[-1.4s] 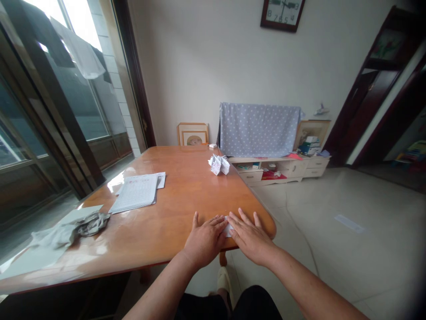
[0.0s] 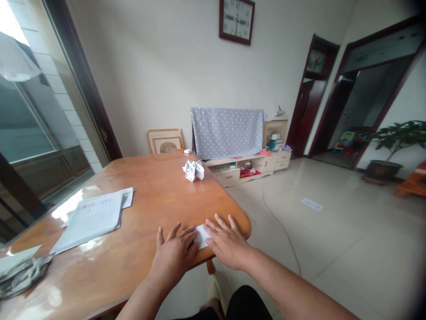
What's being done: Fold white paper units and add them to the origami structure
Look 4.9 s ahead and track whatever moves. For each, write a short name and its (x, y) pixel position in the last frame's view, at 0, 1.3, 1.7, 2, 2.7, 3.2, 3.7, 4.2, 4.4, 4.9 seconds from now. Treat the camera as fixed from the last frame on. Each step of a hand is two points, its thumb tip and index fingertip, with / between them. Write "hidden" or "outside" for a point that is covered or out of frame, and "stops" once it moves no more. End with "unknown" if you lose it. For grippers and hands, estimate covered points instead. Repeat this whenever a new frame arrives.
small folded white paper: (202, 236) (205, 235) (205, 235) (205, 239) (226, 267) outside outside outside outside outside
left hand: (195, 244)/(200, 234) (201, 244)/(207, 237) (201, 246)/(208, 238) (208, 257)/(210, 241) (215, 268)/(221, 278) outside outside outside outside outside

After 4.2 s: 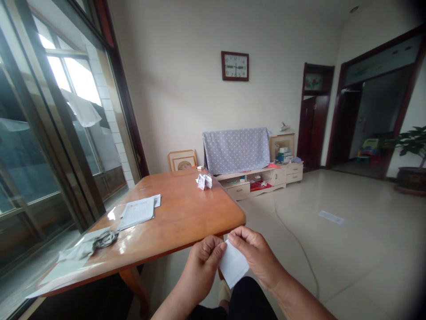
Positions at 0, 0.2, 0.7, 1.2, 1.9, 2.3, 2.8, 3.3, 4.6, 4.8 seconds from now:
small folded white paper: (232, 262) (233, 263) (224, 250) (216, 254) (216, 259) (214, 260) (210, 254) (198, 222) stops
left hand: (228, 244)/(225, 259) (228, 244)/(224, 259) (216, 238)/(216, 249) (210, 235)/(211, 246) (210, 238)/(209, 245) (211, 241)/(210, 247) (210, 241)/(209, 247) (195, 221)/(195, 225) (199, 228)/(199, 226) (199, 229)/(199, 225)
right hand: (232, 235)/(233, 245) (230, 234)/(233, 246) (232, 235)/(231, 248) (228, 238)/(225, 250) (226, 250)/(231, 264) (224, 257)/(228, 271) (219, 248)/(218, 253) (217, 233)/(215, 230) (209, 225)/(202, 219) (207, 224)/(202, 220)

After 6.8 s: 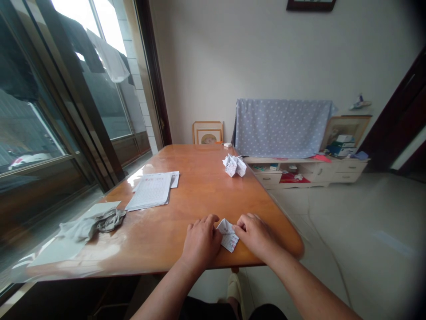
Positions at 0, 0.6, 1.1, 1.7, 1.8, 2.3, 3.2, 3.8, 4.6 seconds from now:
left hand: (215, 231)/(218, 223) (216, 232)/(219, 230) (215, 233)/(219, 229) (224, 242)/(233, 231) (228, 245)/(236, 233) (234, 247)/(234, 231) (235, 244)/(235, 230) (234, 243)/(233, 235) (231, 244)/(233, 235)
right hand: (236, 226)/(242, 231) (237, 224)/(242, 230) (238, 224)/(242, 230) (238, 225)/(242, 230) (238, 225)/(242, 230) (237, 224)/(242, 230) (237, 224)/(242, 228) (238, 226)/(241, 227) (237, 231)/(231, 224)

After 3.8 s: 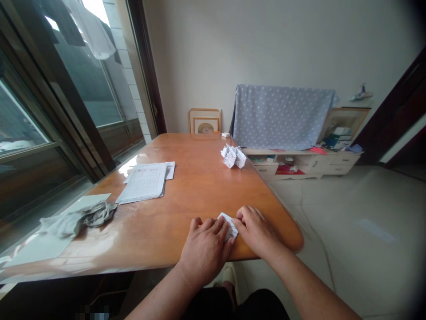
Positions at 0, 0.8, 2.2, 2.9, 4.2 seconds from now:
small folded white paper: (229, 227) (226, 222) (220, 229) (219, 230) (224, 231)
left hand: (233, 239)/(232, 230) (230, 240)/(232, 230) (208, 228)/(218, 220) stops
right hand: (237, 220)/(240, 221) (236, 225)/(229, 218) (230, 238)/(215, 233) (228, 240)/(213, 234) (237, 232)/(223, 223)

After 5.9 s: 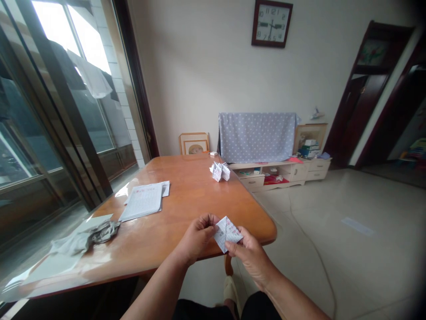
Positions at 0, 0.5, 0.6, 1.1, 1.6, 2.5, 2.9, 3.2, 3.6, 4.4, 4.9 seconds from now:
small folded white paper: (227, 234) (221, 222) (221, 227) stops
left hand: (219, 228)/(219, 227) (212, 226)/(214, 220) (210, 231)/(215, 229) (213, 240)/(213, 243) (211, 232)/(210, 237) (220, 241)/(227, 233) (221, 238)/(227, 234) (216, 237)/(224, 234) (212, 235)/(223, 233) (210, 232)/(216, 223) (211, 234)/(216, 224)
right hand: (229, 240)/(227, 232) (231, 229)/(225, 227) (232, 233)/(225, 231) (232, 238)/(228, 240) (227, 228)/(230, 231) (226, 229)/(224, 229) (227, 228)/(224, 229) (226, 228)/(225, 231) (225, 228)/(225, 230) (219, 233)/(226, 230) (218, 233)/(226, 231)

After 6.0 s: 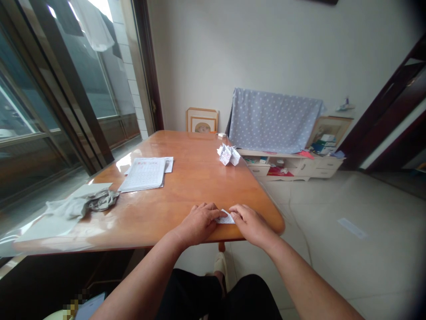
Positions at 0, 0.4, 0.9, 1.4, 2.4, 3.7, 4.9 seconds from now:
small folded white paper: (226, 218) (226, 218) (228, 218) (227, 218) (245, 269) outside outside
left hand: (213, 221)/(227, 218) (213, 222)/(228, 220) (213, 222)/(228, 220) (215, 222)/(228, 220) (244, 275)/(238, 286) outside outside
right hand: (234, 215)/(230, 214) (237, 217)/(231, 211) (243, 216)/(235, 209) (238, 227)/(231, 221) (246, 269)/(243, 253) outside outside

